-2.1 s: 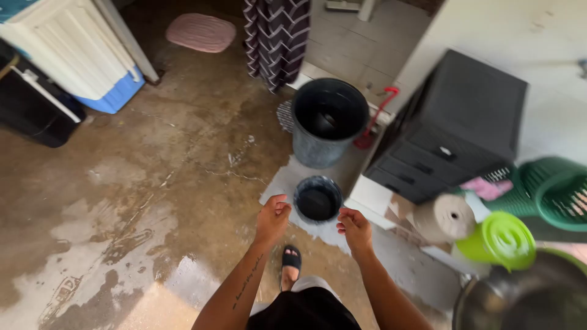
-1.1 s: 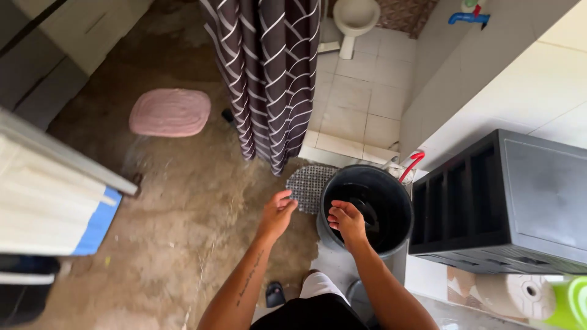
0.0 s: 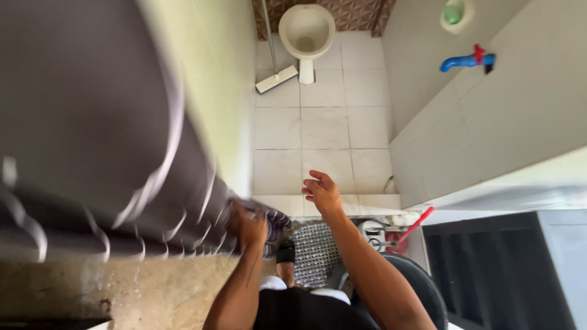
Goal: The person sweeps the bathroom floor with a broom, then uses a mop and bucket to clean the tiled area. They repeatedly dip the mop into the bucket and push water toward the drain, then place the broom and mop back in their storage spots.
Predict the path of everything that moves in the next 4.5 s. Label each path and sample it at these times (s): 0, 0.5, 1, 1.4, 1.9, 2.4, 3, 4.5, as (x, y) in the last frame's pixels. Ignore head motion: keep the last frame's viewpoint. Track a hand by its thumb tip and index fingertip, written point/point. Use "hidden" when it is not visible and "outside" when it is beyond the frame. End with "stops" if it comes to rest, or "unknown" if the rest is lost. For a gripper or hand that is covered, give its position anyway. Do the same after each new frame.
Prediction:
long-handled floor brush with white head: (269, 32) (269, 32) (269, 32) (269, 32) (269, 32) outside outside (372, 41)
dark curtain with white line pattern: (110, 165) (241, 148) stops
left hand: (261, 210)/(231, 201) (300, 162)/(302, 165) (314, 85)/(309, 92) (301, 15)/(296, 23) outside outside outside (358, 81)/(359, 77)
right hand: (309, 182)/(310, 173) (314, 145)/(317, 141) (338, 73)/(339, 73) outside/(338, 2) outside outside outside (376, 57)/(367, 60)

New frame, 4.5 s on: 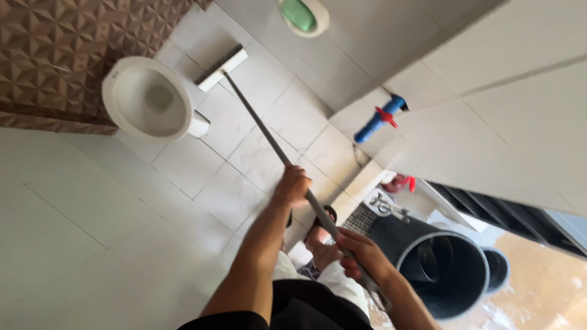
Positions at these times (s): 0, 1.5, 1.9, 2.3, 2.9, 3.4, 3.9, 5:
long-handled floor brush with white head: (283, 158) (288, 191) (303, 217) (345, 256) (367, 277) (287, 254) (342, 261) (364, 244)
left hand: (309, 195)/(305, 190) (312, 220)/(313, 213) (330, 252)/(329, 243) (380, 297)/(379, 288) outside (319, 269)/(318, 265) (386, 293)/(383, 288) (396, 264)/(393, 260)
right hand: (341, 235)/(331, 238) (329, 250)/(328, 259) (348, 282)/(348, 291) (405, 328)/outside outside (354, 299)/(364, 306) outside (480, 283)/(474, 275)

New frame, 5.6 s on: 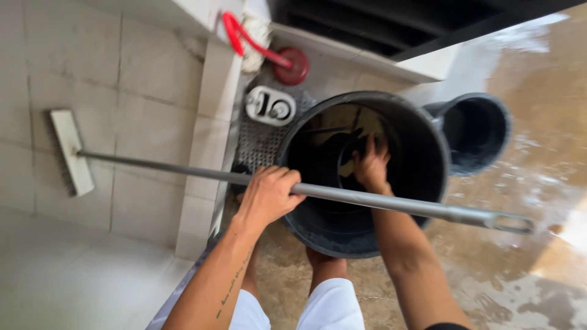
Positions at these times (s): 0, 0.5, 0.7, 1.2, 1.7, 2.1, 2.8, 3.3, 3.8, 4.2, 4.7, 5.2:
long-handled floor brush with white head: (234, 178) (243, 176) (245, 178) (132, 226) outside outside outside outside outside outside (10, 279) (251, 237)
black water dipper: (343, 160) (336, 151) (364, 145) (337, 190) (255, 154) outside outside (174, 129) (22, 148) outside (285, 119) (345, 168)
left hand: (303, 193)/(294, 184) (303, 188)/(293, 182) (309, 194)/(299, 186) (205, 207)/(192, 220) outside outside outside outside outside outside (6, 278)/(5, 272) (298, 239)/(293, 235)
right hand: (355, 153)/(371, 135) (356, 180)/(368, 172) (365, 184)/(375, 175) (343, 231)/(345, 231) (259, 220)/(263, 231) outside outside (125, 186)/(129, 188) outside outside (242, 227)/(246, 227) (329, 297)/(335, 262)

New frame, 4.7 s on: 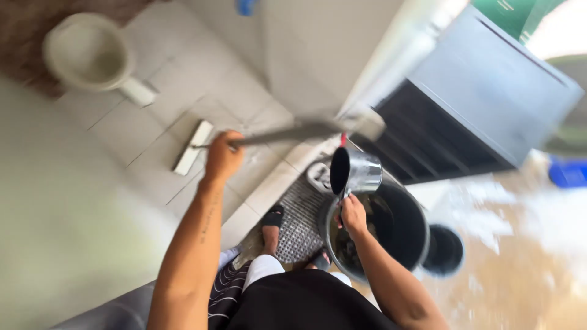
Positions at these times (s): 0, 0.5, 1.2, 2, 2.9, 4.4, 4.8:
long-handled floor brush with white head: (238, 142) (336, 208) (211, 149) (271, 175) (206, 68) (294, 161) (221, 58)
black water dipper: (356, 171) (363, 226) stops
left hand: (241, 140)/(240, 138) (362, 225)/(359, 222) (250, 172)/(251, 172) (303, 199)/(300, 195) (235, 104)/(236, 99) (335, 216)/(335, 212) (246, 98)/(249, 93)
right hand: (345, 193)/(339, 200) (374, 266)/(382, 249) (295, 201)/(304, 198) (353, 234)/(355, 219) (254, 122)/(254, 114) (364, 251)/(367, 243) (265, 111)/(266, 107)

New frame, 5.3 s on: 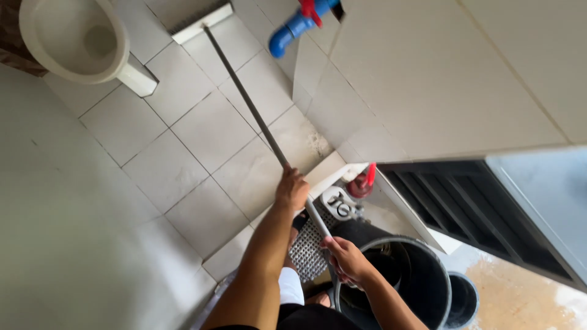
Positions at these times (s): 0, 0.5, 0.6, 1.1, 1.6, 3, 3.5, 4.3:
long-handled floor brush with white head: (274, 147) (319, 223) (324, 233) (259, 183) (277, 210) (238, 228) (321, 243) (236, 171)
left hand: (299, 199)/(299, 192) (347, 290)/(348, 281) (356, 306)/(356, 297) (283, 223)/(284, 215) (310, 257)/(307, 254) (285, 264)/(285, 259) (388, 318)/(389, 315) (266, 210)/(267, 206)
right hand: (327, 238)/(320, 249) outside outside (313, 275)/(308, 281) (339, 313)/(336, 321) (323, 304)/(334, 311) outside (283, 241)/(280, 247)

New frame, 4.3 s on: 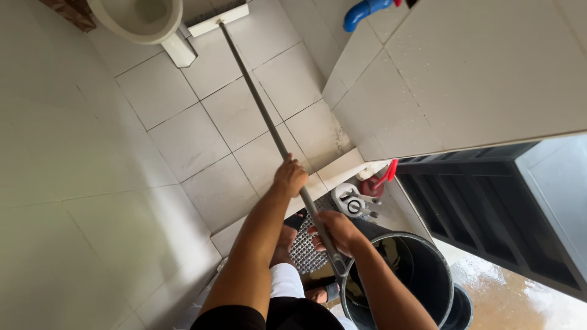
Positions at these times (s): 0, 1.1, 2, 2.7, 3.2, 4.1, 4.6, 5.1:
long-handled floor brush with white head: (277, 140) (346, 218) (330, 192) (339, 231) (257, 183) (356, 249) (272, 200) (306, 237)
left hand: (296, 186)/(297, 182) (370, 302)/(373, 296) (344, 238)/(341, 237) (371, 299)/(370, 298) (302, 218)/(298, 219) (418, 320)/(417, 312) (306, 235)/(306, 227) (352, 281)/(351, 277)
right hand: (320, 214)/(312, 222) outside (366, 292)/(357, 293) outside (325, 255)/(328, 259) outside (353, 276)/(355, 270) (426, 329)/(426, 318)

